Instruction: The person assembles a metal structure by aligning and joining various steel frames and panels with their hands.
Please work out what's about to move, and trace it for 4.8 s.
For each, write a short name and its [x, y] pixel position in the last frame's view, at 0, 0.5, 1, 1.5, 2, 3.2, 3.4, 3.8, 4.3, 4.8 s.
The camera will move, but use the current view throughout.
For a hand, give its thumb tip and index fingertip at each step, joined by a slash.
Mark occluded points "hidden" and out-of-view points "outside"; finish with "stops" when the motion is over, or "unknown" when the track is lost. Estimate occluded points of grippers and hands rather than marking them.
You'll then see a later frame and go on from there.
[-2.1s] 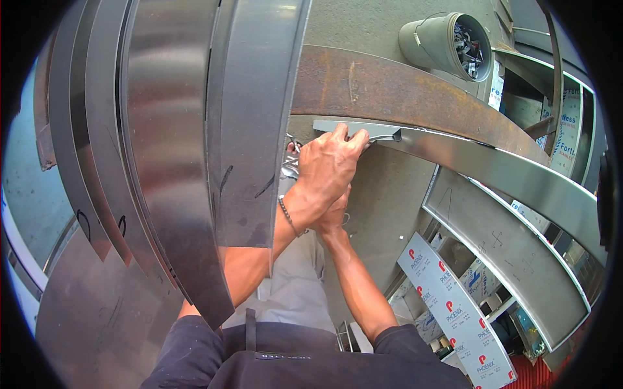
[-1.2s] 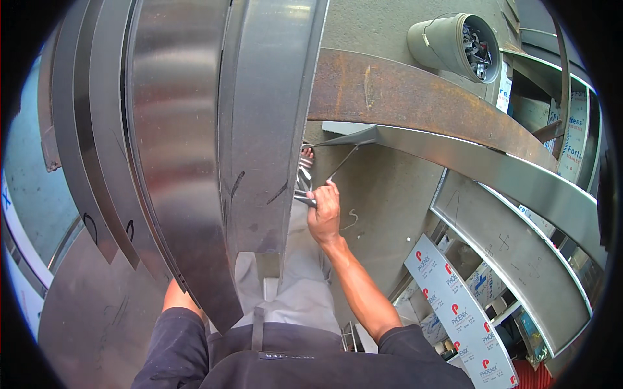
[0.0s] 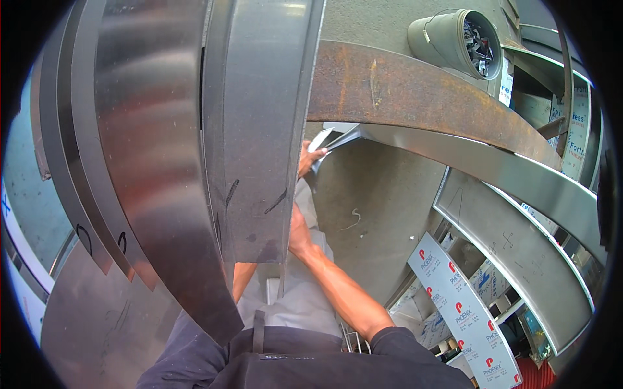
crumpled bunch of peeled protective film: hidden hidden hidden [277, 189] [280, 177] [304, 192] [296, 214] [311, 338] [437, 363] [496, 375]
small pointed metal blade: [319, 140] hidden hidden hidden hidden hidden [267, 257] [312, 294] [453, 306] [492, 277]
left hand: [322, 151]/[312, 155] [277, 159]/[266, 164] [254, 161]/[244, 156] [240, 151]/[231, 149] [221, 158]/[211, 159] [224, 225]/[219, 225] [260, 264]/[257, 256] [319, 313]/[303, 299] [441, 331]/[420, 312] [479, 301]/[478, 274]
right hand: [282, 218]/[276, 208] [272, 230]/[270, 222] [266, 214]/[266, 209] [275, 194]/[271, 183] [283, 188]/[283, 180] [308, 203]/[309, 194] [307, 214]/[305, 201] [297, 276]/[284, 270] [416, 308]/[407, 296] [476, 327]/[463, 313]

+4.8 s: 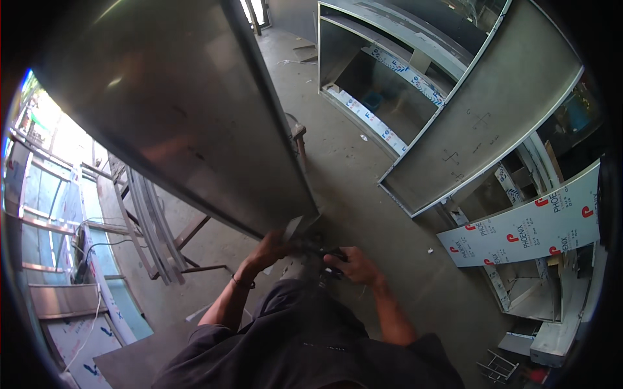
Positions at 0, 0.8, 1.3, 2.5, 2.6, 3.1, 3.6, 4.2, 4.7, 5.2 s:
crumpled bunch of peeled protective film: [329, 259] [397, 122] [387, 94] [272, 133] [275, 134] [275, 134] hidden hidden hidden hidden
small pointed metal blade: [293, 229] [400, 153] [350, 140] hidden hidden [418, 175] [356, 184] hidden hidden hidden
left hand: [299, 245]/[296, 237] [405, 156]/[399, 148] [356, 144]/[344, 149] [421, 214]/[430, 212] [427, 203]/[436, 200] [418, 170]/[426, 167] [365, 178]/[365, 175] unknown
right hand: [326, 256]/[327, 260] [422, 135]/[401, 138] [385, 93]/[384, 98] [282, 152]/[279, 146] [290, 163]/[290, 159] [288, 154]/[285, 151] [274, 118]/[270, 121] unknown

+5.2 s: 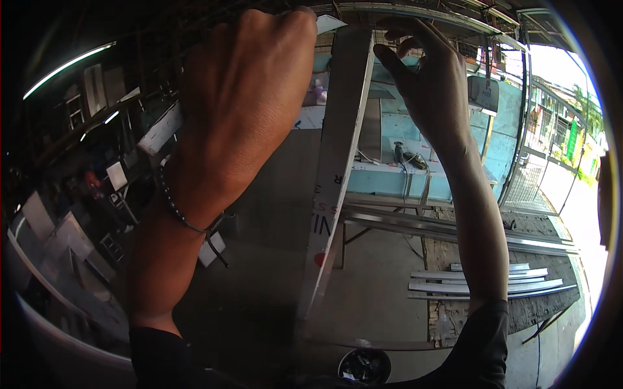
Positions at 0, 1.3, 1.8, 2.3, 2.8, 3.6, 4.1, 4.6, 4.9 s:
small pointed metal blade: [328, 23] [351, 27] [350, 32] [345, 27] [337, 19] [343, 26] [343, 24] [334, 25] [338, 30]
left hand: [314, 34]/[296, 33] [319, 39]/[309, 34] [319, 42]/[315, 32] [311, 37]/[306, 31] [302, 31]/[299, 25] [306, 41]/[303, 37] [308, 39]/[300, 35] [304, 40]/[294, 41] [308, 44]/[296, 43]

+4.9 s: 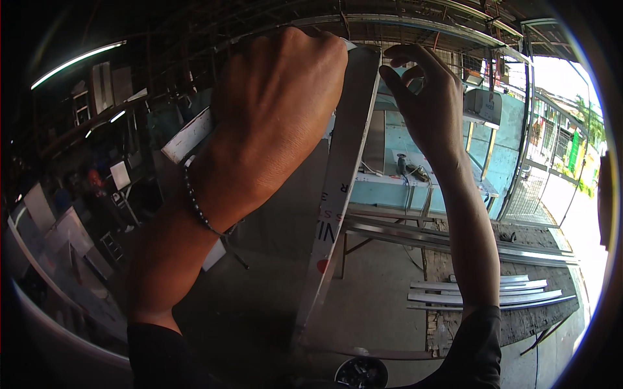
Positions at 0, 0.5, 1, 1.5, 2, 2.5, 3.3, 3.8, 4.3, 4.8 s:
small pointed metal blade: [350, 45] [372, 42] [375, 41] [348, 40] [346, 41] [351, 48] [329, 46] stops
left hand: [322, 58]/[310, 56] [327, 50]/[325, 49] [326, 51]/[332, 47] [320, 52]/[308, 49] [325, 55]/[308, 55] [331, 54]/[312, 55] [307, 52]/[297, 50] [310, 49]/[304, 45] [296, 51]/[305, 35] [295, 53]/[304, 40]
right hand: [385, 72]/[391, 54] [388, 61]/[390, 42] [389, 62]/[388, 41] [383, 57]/[384, 38] [384, 60]/[384, 41] [381, 60]/[383, 44] [377, 50]/[378, 47] [387, 58]/[383, 48] [377, 56]/[382, 45] [378, 56]/[384, 50]

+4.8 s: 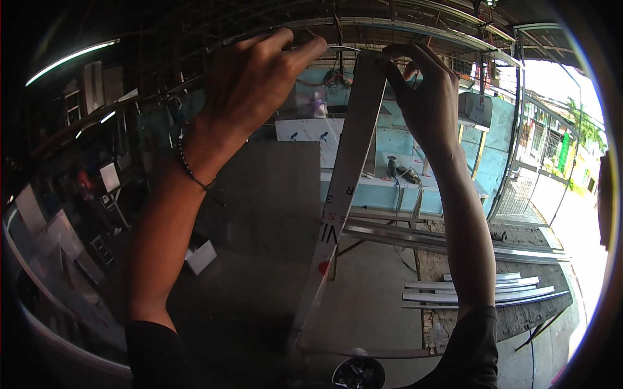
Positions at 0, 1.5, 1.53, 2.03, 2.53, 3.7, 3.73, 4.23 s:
small pointed metal blade: [337, 47] [345, 47] [345, 47] [341, 45] [359, 57] [344, 48] [345, 49] [355, 56]
left hand: [302, 55]/[313, 43] [297, 52]/[325, 41] [295, 52]/[325, 41] [289, 55]/[319, 44] [298, 58]/[336, 45] [286, 55]/[323, 41] [286, 56]/[323, 42] [296, 57]/[333, 45]

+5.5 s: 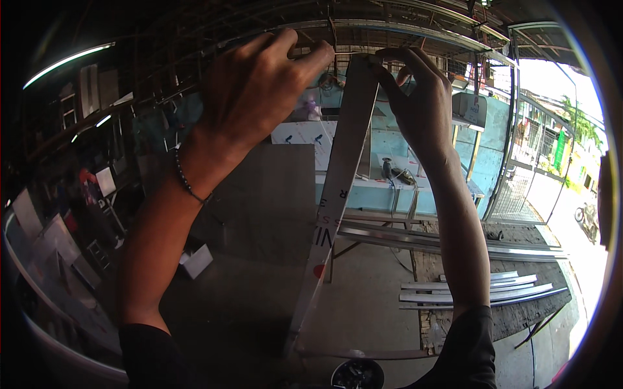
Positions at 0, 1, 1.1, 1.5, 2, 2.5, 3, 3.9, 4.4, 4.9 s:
small pointed metal blade: [341, 53] [336, 58] [332, 46] [325, 55] [340, 63] [340, 63] [308, 61] [319, 72] [313, 78] [319, 81]
left hand: [285, 61]/[321, 46] [289, 70]/[312, 59] [285, 66]/[308, 53] [287, 71]/[308, 55] [299, 69]/[314, 60] [302, 68]/[318, 56] [288, 77]/[286, 69] [303, 84]/[296, 76] [298, 91]/[289, 84] [303, 93]/[297, 88]
right hand: [377, 69]/[384, 56] [372, 63]/[371, 52] [373, 61]/[371, 50] [378, 63]/[370, 58] [390, 66]/[390, 54] [375, 66]/[378, 62] [365, 60]/[367, 56] [367, 80]/[362, 77] [379, 86]/[380, 76] [382, 92]/[372, 86]

